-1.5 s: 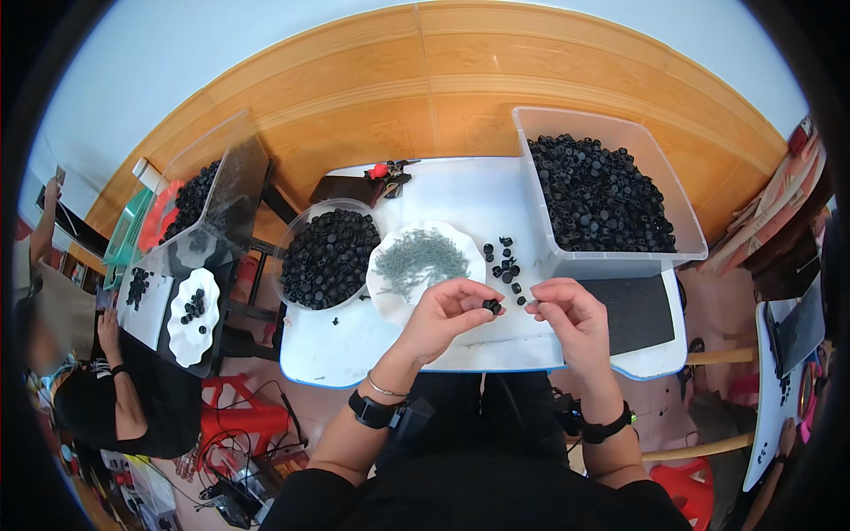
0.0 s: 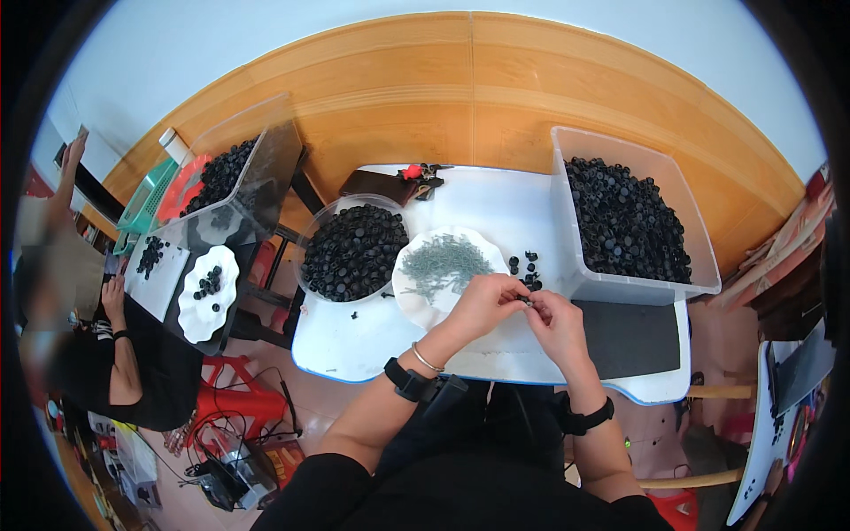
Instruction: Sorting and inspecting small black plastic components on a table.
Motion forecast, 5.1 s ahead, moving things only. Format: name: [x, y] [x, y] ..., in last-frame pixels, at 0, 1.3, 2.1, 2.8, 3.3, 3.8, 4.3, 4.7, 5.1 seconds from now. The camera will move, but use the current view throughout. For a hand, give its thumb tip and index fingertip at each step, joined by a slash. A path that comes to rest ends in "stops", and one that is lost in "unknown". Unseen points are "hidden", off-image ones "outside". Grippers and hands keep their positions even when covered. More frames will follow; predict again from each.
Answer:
small black plastic plunger insert: [525, 300] [503, 336] [527, 328] [513, 343] [509, 346] [506, 350] [503, 351] [505, 354] [505, 359]
round black plastic housing: hidden hidden [450, 300] [497, 338] [498, 340] [497, 344] [499, 341] [499, 346] [497, 352]
left hand: [522, 306]/[526, 293] [419, 270]/[415, 264] [447, 307]/[451, 291] [487, 351]/[503, 327] [488, 353]/[504, 326] [489, 353]/[499, 329] [490, 353]/[501, 329] [489, 358]/[505, 331] [487, 362]/[502, 339]
right hand: [529, 310]/[532, 297] [497, 326]/[495, 321] [524, 335]/[521, 324] [514, 351]/[517, 331] [510, 351]/[514, 336] [508, 355]/[508, 339] [512, 355]/[510, 346] [507, 361]/[515, 344] [501, 369]/[512, 336]

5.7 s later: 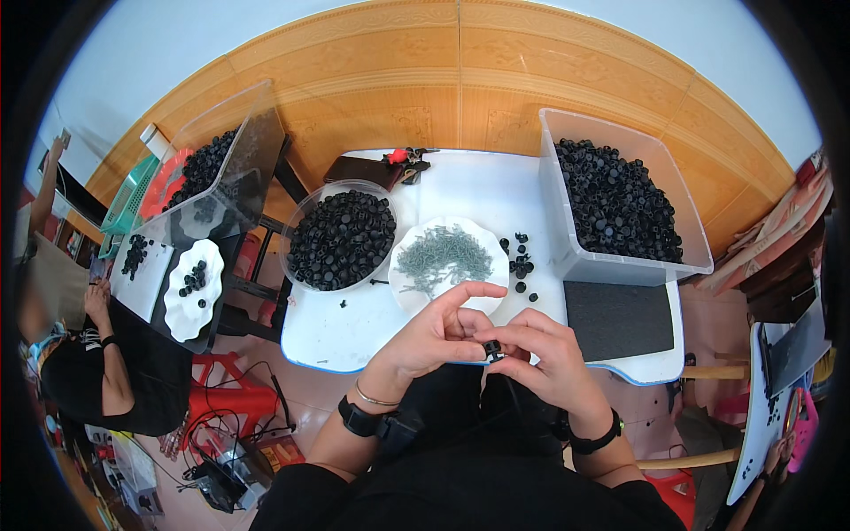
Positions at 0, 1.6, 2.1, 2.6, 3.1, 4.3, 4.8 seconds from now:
round black plastic housing: [493, 349] [488, 352] [491, 348] [495, 352] [482, 383] [499, 357] [498, 349]
left hand: [484, 354]/[502, 292] [481, 357]/[501, 303] [477, 356]/[496, 306] [477, 375]/[499, 318] [465, 402]/[491, 342] [488, 364]/[503, 329] [487, 356]/[498, 320]
right hand: [487, 370]/[484, 337] [480, 369]/[482, 339] [484, 358]/[487, 337] [485, 364]/[489, 339] [477, 394]/[481, 367] [489, 372]/[488, 345] [489, 362]/[489, 336]

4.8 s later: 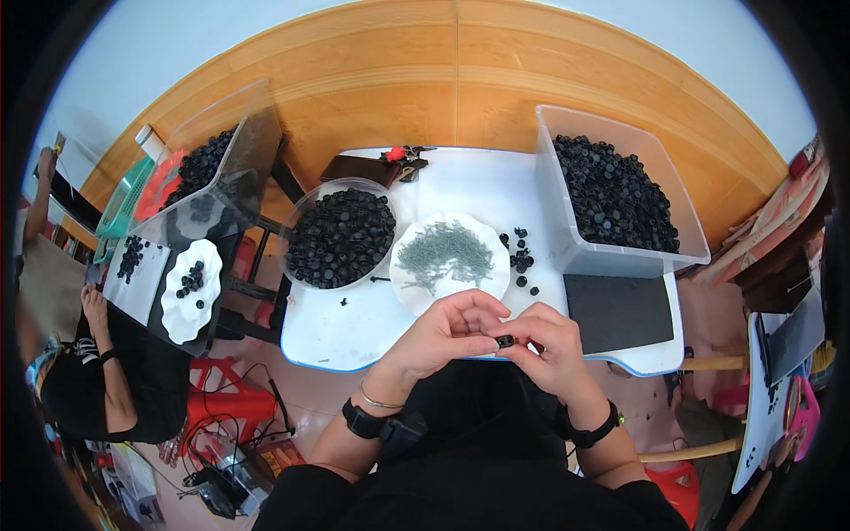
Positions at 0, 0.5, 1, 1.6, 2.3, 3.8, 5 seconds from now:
round black plastic housing: hidden hidden hidden hidden hidden [490, 316] [470, 308]
left hand: [495, 348]/[503, 312] [492, 343]/[504, 310] [418, 275]/[414, 248] [345, 310]/[337, 306] [385, 314]/[372, 305] [483, 321]/[495, 303] [473, 321]/[475, 303]
right hand: [495, 354]/[495, 328] [490, 353]/[489, 331] [501, 326]/[497, 299] [501, 338]/[494, 327] [585, 291]/[581, 279] [498, 327]/[497, 308] [502, 288]/[501, 279]

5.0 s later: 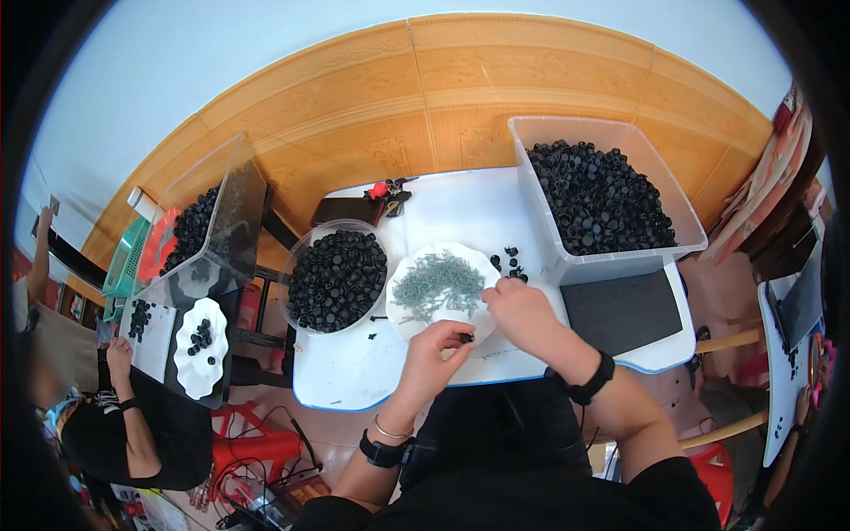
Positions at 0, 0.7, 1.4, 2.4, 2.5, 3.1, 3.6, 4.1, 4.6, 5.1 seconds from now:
round black plastic housing: [465, 337] [572, 308] hidden [574, 307] [574, 307] [574, 307] [574, 307] [574, 307] hidden hidden
small black plastic plunger insert: hidden hidden hidden [496, 340] [496, 340] [499, 343] [499, 343] [494, 342] [590, 309] [636, 314]
tiny metal spring: hidden [592, 305] hidden [507, 341] [508, 341] [507, 343] [507, 341] hidden hidden hidden
left hand: [472, 347]/[472, 330] [565, 318]/[569, 300] [533, 312]/[537, 305] [493, 348]/[506, 323] [494, 351]/[506, 324] [499, 352]/[500, 311] [498, 351]/[500, 312] [494, 348]/[497, 317] [551, 338]/[550, 302] [566, 321]/[575, 312]
right hand: [497, 310]/[495, 301] [602, 309]/[601, 302] unknown

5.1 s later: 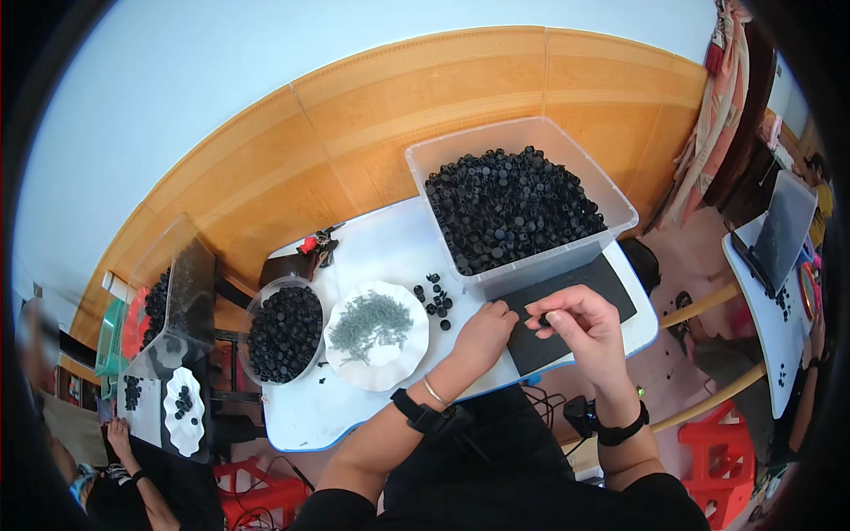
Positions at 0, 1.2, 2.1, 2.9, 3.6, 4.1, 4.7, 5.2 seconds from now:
round black plastic housing: hidden [392, 369] [404, 369] [400, 370] [400, 375] [399, 375] [400, 382] [403, 388]
small black plastic plunger insert: [545, 320] [432, 369] [417, 370] [413, 375] [415, 379] [411, 378] [415, 388] [415, 394]
left hand: [506, 332]/[514, 320] [384, 368]/[385, 370] [393, 370]/[402, 353] [398, 376]/[407, 352] [395, 381]/[405, 360] [396, 381]/[405, 360] [396, 386]/[408, 361] [400, 390]/[407, 339]
right hand: [553, 312]/[544, 303] [437, 379]/[415, 358] [427, 373]/[415, 359] [422, 379]/[413, 365] [422, 384]/[419, 373] [422, 387]/[414, 380] [415, 396]/[412, 372] [413, 407]/[396, 375]

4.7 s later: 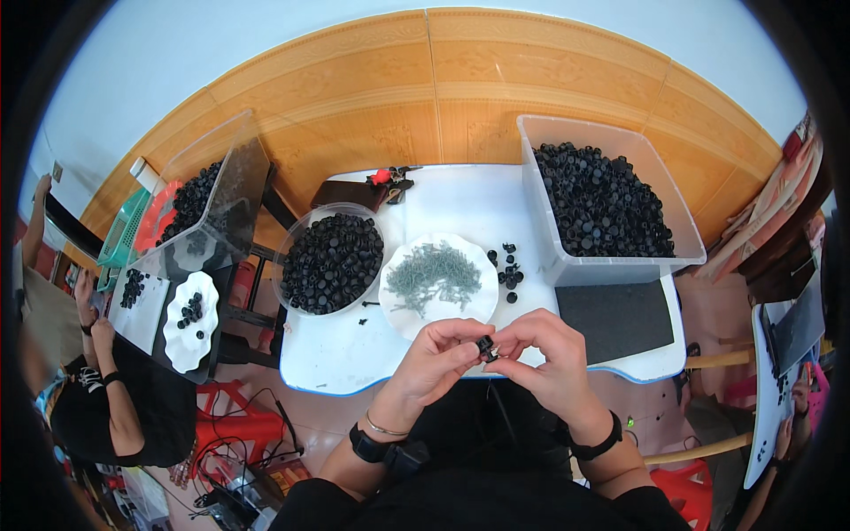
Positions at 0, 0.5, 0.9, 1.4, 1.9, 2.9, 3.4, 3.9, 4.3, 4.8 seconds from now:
round black plastic housing: [485, 345] [483, 352] [485, 354] [484, 351] [484, 350] [478, 354] [477, 354] [459, 338] hidden hidden
left hand: [471, 348]/[487, 324] [475, 353]/[486, 302] [478, 354]/[486, 302] [474, 351]/[486, 300] [473, 348]/[490, 298] [467, 356]/[481, 300] [467, 355]/[481, 302] [447, 338]/[449, 291] [399, 278]/[390, 257] [458, 305]/[463, 299]
right hand: [489, 364]/[498, 337] [483, 374]/[477, 337] [483, 372]/[482, 342] [483, 368]/[481, 336] [479, 361]/[479, 332] [474, 364]/[475, 340] [477, 363]/[474, 341] [472, 362]/[466, 335] [530, 310]/[528, 294] [517, 316]/[514, 302]

